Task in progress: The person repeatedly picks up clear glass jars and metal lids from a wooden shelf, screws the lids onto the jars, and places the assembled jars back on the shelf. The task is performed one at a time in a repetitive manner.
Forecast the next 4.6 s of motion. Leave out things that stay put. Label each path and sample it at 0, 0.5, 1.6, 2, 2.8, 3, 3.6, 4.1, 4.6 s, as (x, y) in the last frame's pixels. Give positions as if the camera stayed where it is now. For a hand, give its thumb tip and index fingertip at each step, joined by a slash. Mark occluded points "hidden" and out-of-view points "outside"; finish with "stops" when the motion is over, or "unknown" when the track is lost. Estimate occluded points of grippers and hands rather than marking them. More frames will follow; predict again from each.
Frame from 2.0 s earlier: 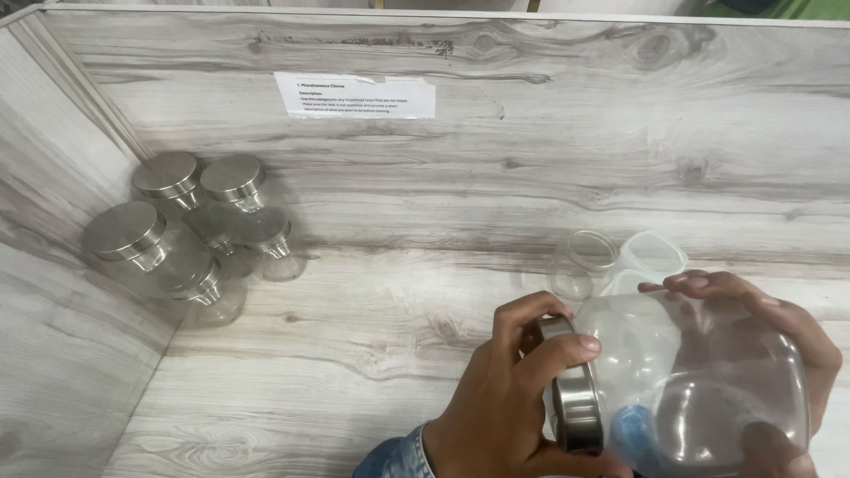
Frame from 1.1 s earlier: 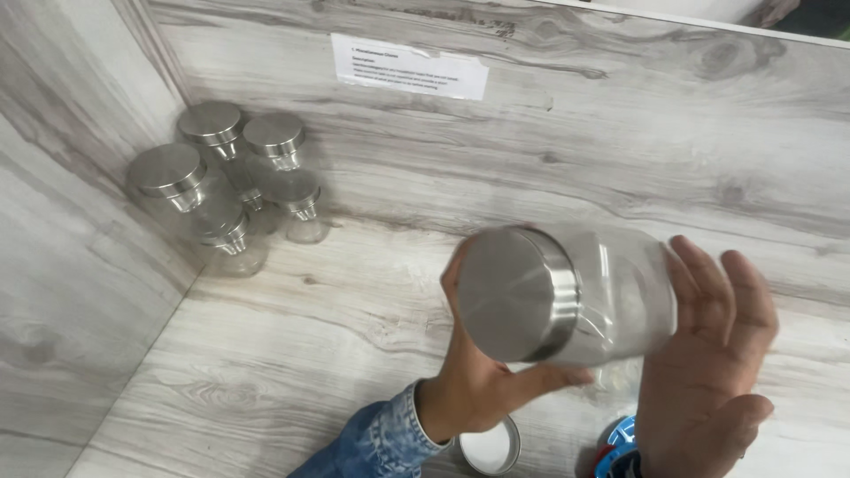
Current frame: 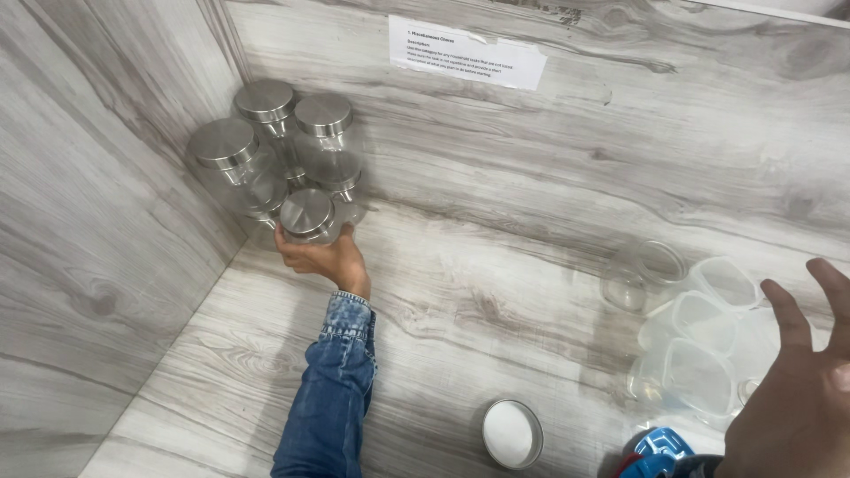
square glass jar with steel lid: (315, 223) (323, 220) (331, 232) stops
clear glass jar: (641, 275) (641, 275) (641, 275) (647, 282) (611, 308) (591, 319) (582, 321) (614, 291) (700, 277)
round steel lid with white lining: (511, 434) (511, 434) hidden hidden (550, 411) (569, 391) (567, 376) (577, 369) (551, 322)
left hand: (353, 222)/(277, 225) (355, 212)/(283, 219) outside/(540, 429) (511, 459)/(539, 424) (526, 443)/(556, 380) (552, 429)/(570, 360) (564, 414)/(560, 356) (570, 415)/(589, 334) (515, 337)/(529, 246)
right hand: (817, 360)/(844, 310) outside (656, 293)/(678, 271) (640, 308)/(665, 290) (614, 342)/(623, 330) (598, 368)/(602, 338) (587, 373)/(588, 336) (613, 365)/(656, 239) (657, 355)/(761, 237)

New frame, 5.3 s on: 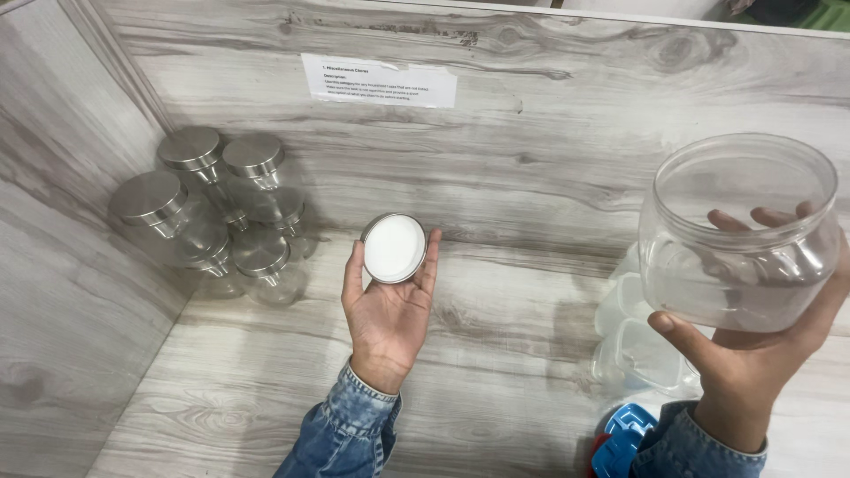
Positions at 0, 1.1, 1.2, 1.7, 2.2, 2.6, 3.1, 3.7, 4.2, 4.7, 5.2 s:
clear glass jar: (738, 236) (545, 306) (548, 308) (552, 317) (556, 329) (563, 327) (564, 330) (555, 324) (555, 337) (565, 326) (560, 336)
round steel lid with white lining: (394, 248) (458, 284) (462, 288) (462, 300) (465, 335) (478, 330) (471, 324) (462, 312) (459, 340) (469, 323) (464, 314)
left hand: (358, 245)/(400, 226) (431, 287)/(461, 239) (445, 297)/(465, 240) (485, 327)/(470, 245) (503, 377)/(464, 274) (508, 397)/(475, 274) (487, 387)/(469, 263) (478, 350)/(469, 259) (500, 380)/(457, 281) (486, 382)/(472, 260) (462, 340)/(479, 261)
right hand: (646, 310)/(803, 230) (563, 389)/(592, 257) (560, 391)/(589, 256) (580, 410)/(601, 258) (696, 356)/(578, 268) (667, 328)/(569, 290) (622, 369)/(594, 255) (570, 406)/(617, 254) (648, 342)/(569, 283) (615, 386)/(609, 260) (589, 419)/(614, 293)

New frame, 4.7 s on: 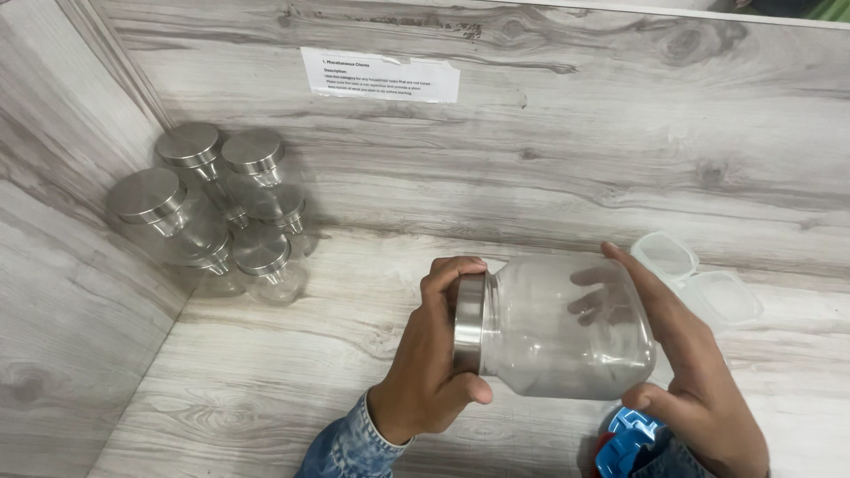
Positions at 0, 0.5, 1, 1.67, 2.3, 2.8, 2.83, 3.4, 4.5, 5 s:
clear glass jar: (567, 328) (562, 338) (567, 333) (575, 346) (561, 336) (584, 338) (587, 340) (608, 347) (542, 332) (556, 322)
round steel lid with white lining: (469, 325) (463, 317) (466, 322) (482, 344) (466, 312) (483, 337) (483, 342) (525, 363) (459, 307) (466, 315)
left hand: (486, 388)/(472, 260) (462, 346)/(479, 261) (485, 349)/(476, 267) (510, 390)/(484, 276) (451, 316)/(481, 261) (495, 388)/(492, 277) (498, 396)/(493, 284) (553, 427)/(545, 332) (446, 318)/(489, 256) (474, 352)/(478, 259)
right hand: (619, 391)/(612, 259) (591, 423)/(619, 295) (612, 446)/(621, 265) (637, 367)/(593, 276) (577, 408)/(606, 303) (604, 433)/(626, 277) (615, 429)/(627, 275) (730, 330)/(596, 281) (597, 404)/(630, 306) (632, 396)/(641, 265)

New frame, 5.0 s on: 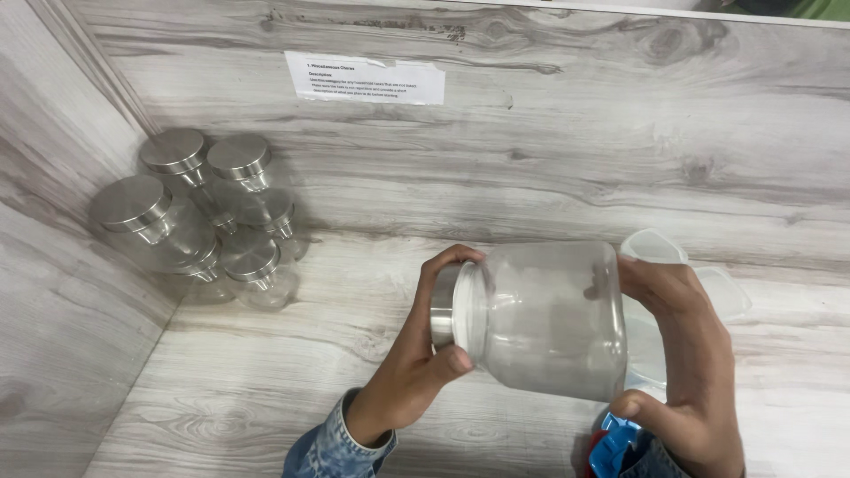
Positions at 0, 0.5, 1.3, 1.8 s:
clear glass jar: (545, 320) (590, 335) (543, 356) (574, 336)
round steel lid with white lining: (454, 316) (502, 359) (459, 327) (473, 337)
left hand: (462, 354)/(466, 258) (547, 431)/(522, 321) (447, 328)/(490, 278) (515, 405)/(487, 273)
right hand: (620, 393)/(627, 261) (739, 336)/(604, 260) (599, 441)/(629, 342) (666, 398)/(637, 266)

